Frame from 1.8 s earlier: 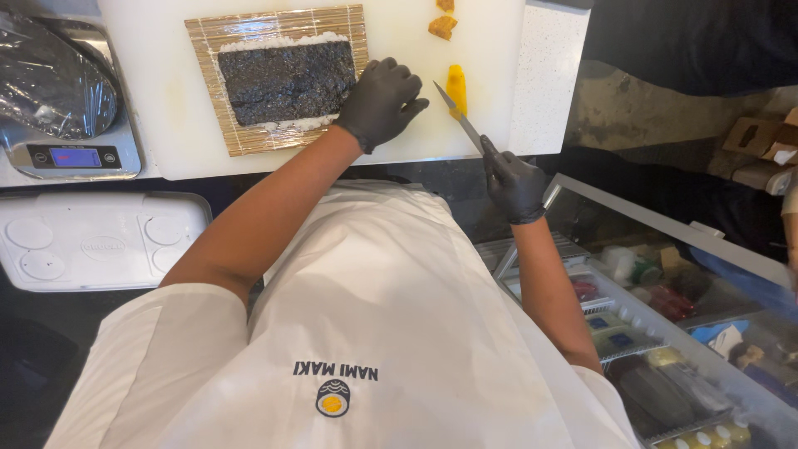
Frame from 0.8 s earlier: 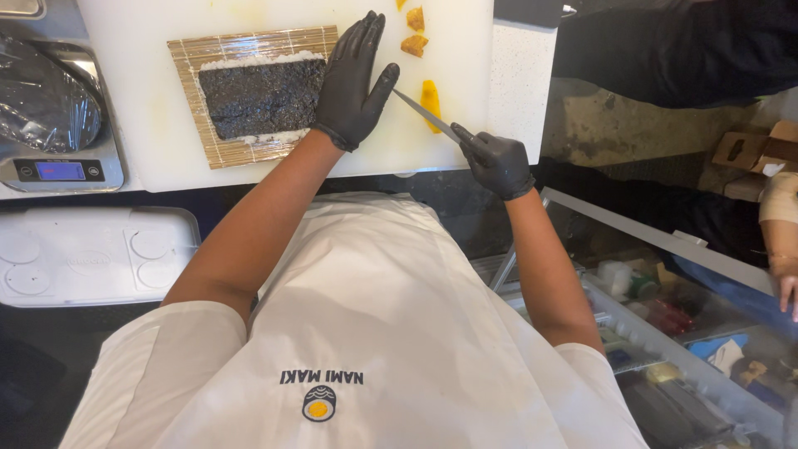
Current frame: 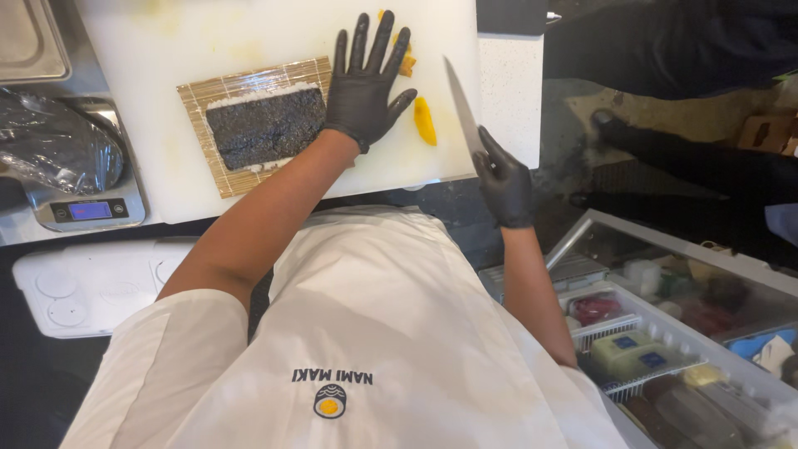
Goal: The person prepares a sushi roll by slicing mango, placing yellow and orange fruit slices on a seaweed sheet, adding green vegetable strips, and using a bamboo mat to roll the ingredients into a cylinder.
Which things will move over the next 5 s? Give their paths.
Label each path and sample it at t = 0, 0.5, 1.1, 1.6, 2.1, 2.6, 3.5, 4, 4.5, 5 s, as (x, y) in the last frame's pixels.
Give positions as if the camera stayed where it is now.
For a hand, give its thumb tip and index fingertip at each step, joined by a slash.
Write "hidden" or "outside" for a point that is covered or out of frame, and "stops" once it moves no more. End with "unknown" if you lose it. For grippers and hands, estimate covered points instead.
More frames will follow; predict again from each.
black-handled knife: (465, 115) (477, 154) (455, 147) (447, 152) (445, 153) (442, 168) (462, 165) (373, 162) (396, 31) (427, 52)
yellow mango slice: (425, 121) (432, 125) (437, 126) (440, 131) (441, 130) (444, 128) (454, 120) (317, 129) (254, 133) (254, 133)
yellow mango slice: hidden hidden hidden hidden hidden (429, 126) (447, 119) (324, 128) (258, 133) (258, 133)
orange mango scraps: (407, 57) (407, 57) (407, 57) (407, 57) (407, 57) (407, 57) (407, 57) (407, 57) (407, 57) (393, 34)
left hand: (413, 92)/(405, 27) (420, 141)/(416, 124) (412, 135)/(407, 121) (415, 136)/(416, 119) (417, 135)/(417, 120) (419, 135)/(417, 121) (437, 134)/(418, 125) (324, 130)/(308, 133) (207, 149)/(205, 155) (279, 156)/(284, 158)
right hand: (474, 155)/(482, 126) (464, 199)/(478, 172) (434, 192)/(448, 164) (421, 195)/(434, 170) (421, 194)/(432, 168) (420, 207)/(430, 179) (459, 199)/(461, 177) (403, 179)/(393, 156) (445, 62)/(437, 32) (397, 36)/(402, 1)

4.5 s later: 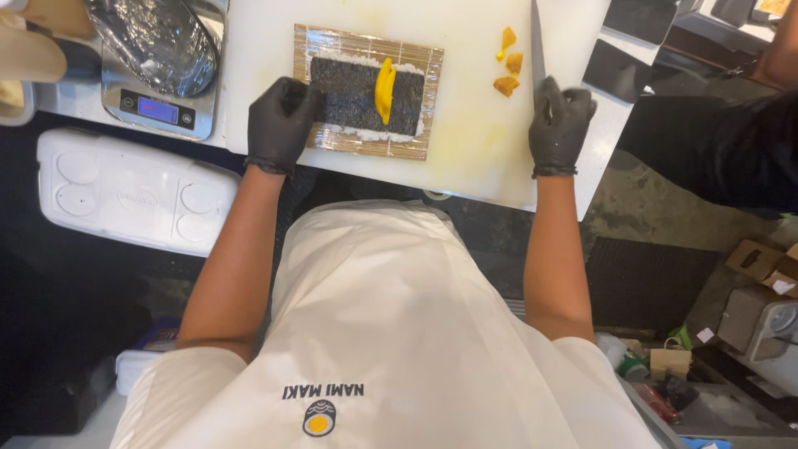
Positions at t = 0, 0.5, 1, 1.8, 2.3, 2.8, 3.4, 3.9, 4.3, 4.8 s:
black-handled knife: (539, 60) (597, 90) stops
yellow mango slice: (382, 91) (382, 91) (382, 91) (382, 91) (382, 91) (382, 91) (382, 91) (448, 88) (438, 96) (393, 118)
yellow mango slice: (389, 92) (389, 92) (389, 92) (389, 92) (389, 92) (389, 92) (389, 92) (469, 97) (463, 102) (443, 99)
orange mango scraps: (509, 65) (515, 61) (500, 59) (392, 208) (252, 240) hidden hidden hidden hidden hidden
left hand: (316, 94)/(308, 98) (385, 126)/(381, 130) (450, 212)/(450, 220) (386, 186)/(403, 200) (225, 222)/(247, 226) outside (330, 269)/(325, 257) (447, 104)/(441, 89) (422, 102)/(428, 87) (389, 122)/(386, 99)
right hand: (545, 103)/(551, 75) (511, 65)/(532, 37) (505, 56)/(509, 52) (463, 183)/(460, 178) (363, 243)/(361, 232) (356, 261)/(338, 246) (378, 235)/(378, 212) (445, 119)/(455, 91) (457, 118)/(465, 88) (451, 119)/(452, 100)

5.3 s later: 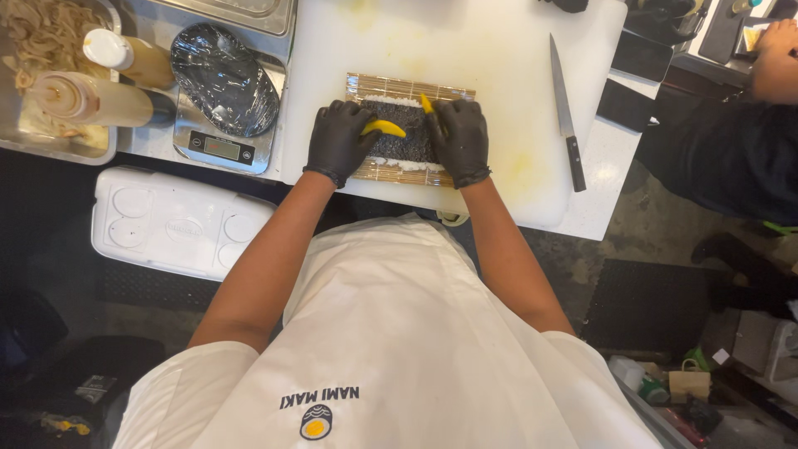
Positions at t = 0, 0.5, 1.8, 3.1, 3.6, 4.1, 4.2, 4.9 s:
yellow mango slice: (383, 127) (380, 126) (378, 122) (373, 105) stops
yellow mango slice: (426, 105) (448, 101) (419, 128) (427, 116) stops
orange crab stick: hidden hidden hidden hidden hidden hidden outside (396, 68)
orange crab stick: hidden hidden hidden hidden hidden hidden outside (383, 68)
right hand: (431, 116)/(436, 105) (448, 108)/(452, 85) (426, 138)/(424, 119) (464, 150)/(474, 129) (463, 152)/(472, 131) (465, 147)/(471, 129) (459, 129)/(466, 107) (406, 87)/(407, 56)

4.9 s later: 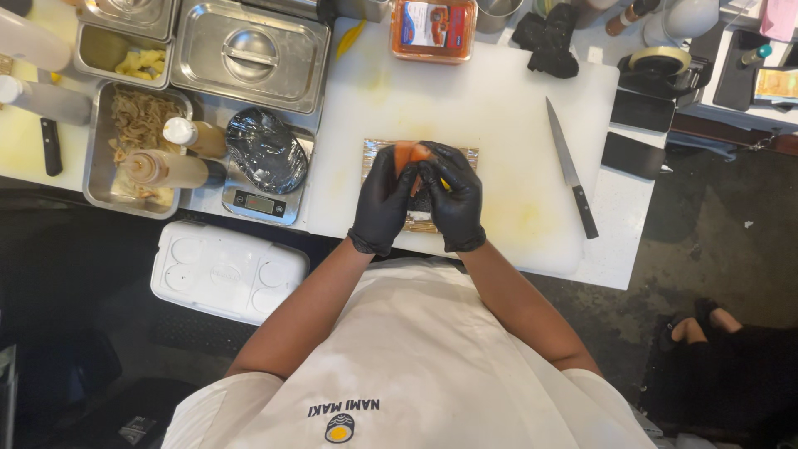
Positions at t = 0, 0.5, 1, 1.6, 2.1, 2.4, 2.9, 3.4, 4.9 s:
orange crab stick: (413, 155) (415, 153) (441, 165) (446, 161) (445, 174) (400, 196) (392, 191) (395, 201) (395, 201)
orange crab stick: (401, 156) (405, 158) (405, 165) (411, 169) (381, 174) (311, 171) (337, 176) (393, 183) (265, 305)
clear plastic wrapper: hidden hidden hidden (430, 156) (414, 182) (354, 182) (361, 174) (375, 155) (265, 338)
left hand: (413, 167)/(414, 151) (419, 151)/(422, 150) (427, 165)/(427, 153) (432, 169)/(426, 161) (396, 185)/(399, 174) (335, 172)/(335, 165) (347, 173)/(349, 161) (352, 147)/(355, 137) (254, 332)/(251, 327)
right hand: (422, 169)/(421, 146) (426, 186)/(427, 163) (442, 176)/(438, 158) (455, 172)/(448, 153) (441, 175)/(436, 169) (405, 204)/(406, 185) (394, 197)/(394, 185) (397, 199)/(395, 182) (295, 306)/(286, 286)

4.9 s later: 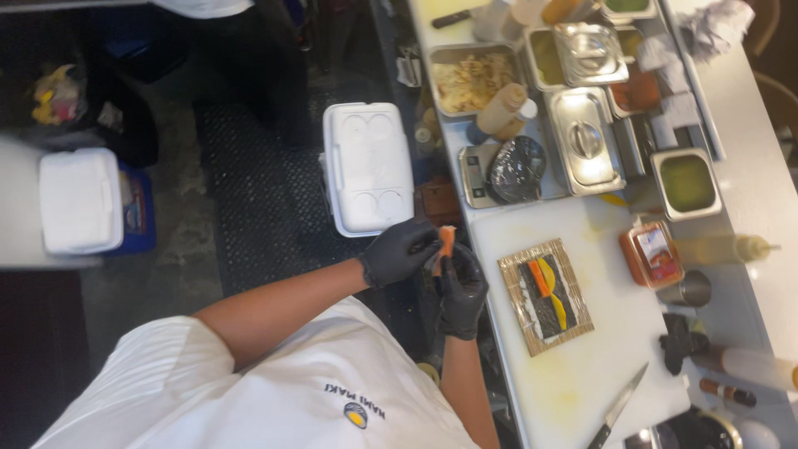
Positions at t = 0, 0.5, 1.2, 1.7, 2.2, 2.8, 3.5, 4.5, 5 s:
yellow mango slice: (547, 274) (547, 274) hidden hidden hidden hidden hidden (510, 286) (508, 290)
yellow mango slice: (560, 312) (560, 312) hidden hidden hidden hidden hidden (522, 312) (515, 308)
orange crab stick: (539, 278) (539, 278) hidden hidden hidden hidden hidden (506, 293) (503, 297)
orange crab stick: (446, 242) (269, 222) outside outside (164, 112) (240, 234) (319, 313) (513, 317) (509, 310)
clear plastic wrapper: (435, 259) (249, 232) outside outside outside hidden hidden hidden hidden
left hand: (438, 249)/(436, 244) (253, 225)/(252, 226) outside outside outside outside (330, 294)/(335, 292) (491, 286)/(501, 280) (494, 291)/(499, 285)
right hand: (446, 262)/(454, 246) (288, 228)/(288, 206) outside outside (150, 114)/(158, 114) (226, 234)/(235, 228) (312, 311)/(327, 312) (510, 323)/(519, 318) (507, 318)/(515, 312)

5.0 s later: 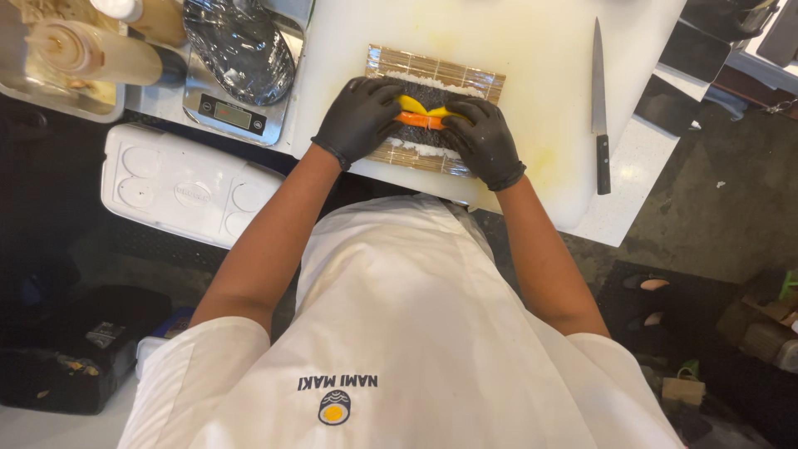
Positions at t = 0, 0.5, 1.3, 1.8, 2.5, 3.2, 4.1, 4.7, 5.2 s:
orange crab stick: (411, 120) (402, 134) stops
bunch of green cucumber strips: hidden hidden hidden hidden outside outside outside outside (431, 116)
left hand: (400, 123)/(396, 110) (388, 105)/(393, 95) (364, 115)/(356, 83) (339, 111)/(338, 84) (338, 112)/(337, 85) (336, 110)/(341, 87) (337, 103)/(346, 86) (330, 33)/(354, 5) (409, 29)/(418, 68)
right hand: (445, 134)/(445, 119) (476, 110)/(483, 90) (478, 56)/(490, 24) outside outside outside outside outside (420, 91)/(417, 103)

